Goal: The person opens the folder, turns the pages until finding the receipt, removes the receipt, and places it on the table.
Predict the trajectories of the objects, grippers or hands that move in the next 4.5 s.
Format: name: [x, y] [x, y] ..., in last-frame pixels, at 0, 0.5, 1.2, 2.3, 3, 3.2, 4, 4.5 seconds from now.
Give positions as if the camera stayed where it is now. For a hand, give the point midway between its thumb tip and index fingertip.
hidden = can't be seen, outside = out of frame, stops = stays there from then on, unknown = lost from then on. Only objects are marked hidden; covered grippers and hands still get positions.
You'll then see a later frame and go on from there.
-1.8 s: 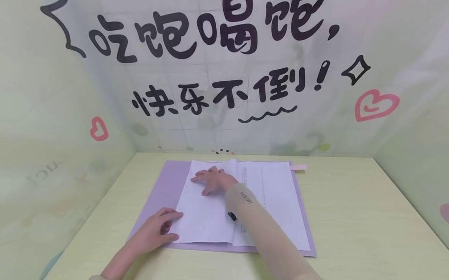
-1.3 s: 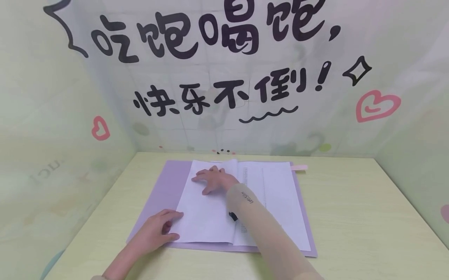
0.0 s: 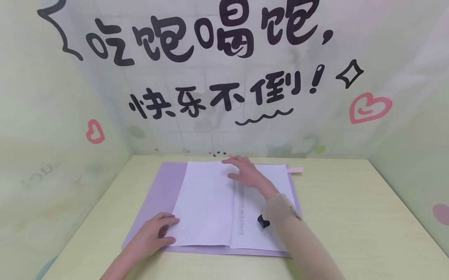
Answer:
right hand: [219, 168] [241, 165] [266, 169] [278, 181] [278, 182] [277, 182] [279, 180] [280, 178]

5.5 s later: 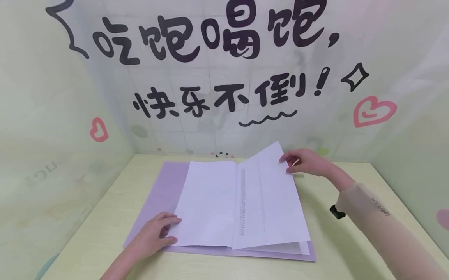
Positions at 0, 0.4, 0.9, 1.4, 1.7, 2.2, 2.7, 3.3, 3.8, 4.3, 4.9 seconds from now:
white printed page: [267, 199] [261, 196] [248, 195] [226, 195] [215, 197] [204, 200] [203, 204] [203, 206] [205, 207] stops
right hand: [277, 167] [269, 156] [245, 147] [218, 148] [206, 153] [194, 165] [188, 174] [188, 181] [188, 184] [190, 188] [190, 190]

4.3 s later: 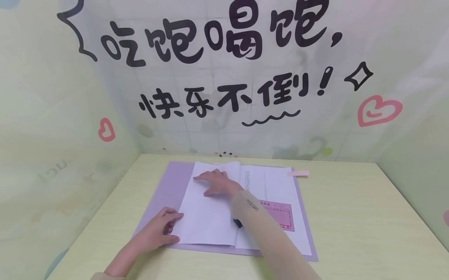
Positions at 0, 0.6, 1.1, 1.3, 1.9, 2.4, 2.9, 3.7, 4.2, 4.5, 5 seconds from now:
pink receipt: [279, 214] [279, 214] [279, 214] [279, 214] [279, 214] [279, 214] [279, 214] [279, 214] [265, 211] [266, 209] [264, 207]
right hand: [194, 187] [194, 188] [194, 189] [194, 188] [204, 182] [231, 177] [258, 188] [281, 212] [282, 215] [281, 215] [280, 208]

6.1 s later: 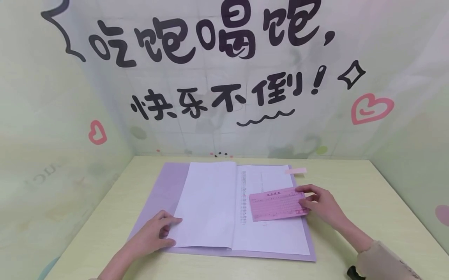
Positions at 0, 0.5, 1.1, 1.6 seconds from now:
pink receipt: [278, 204] [310, 197] [327, 198] [333, 198]
right hand: [291, 195] [321, 190] [337, 194] [342, 198]

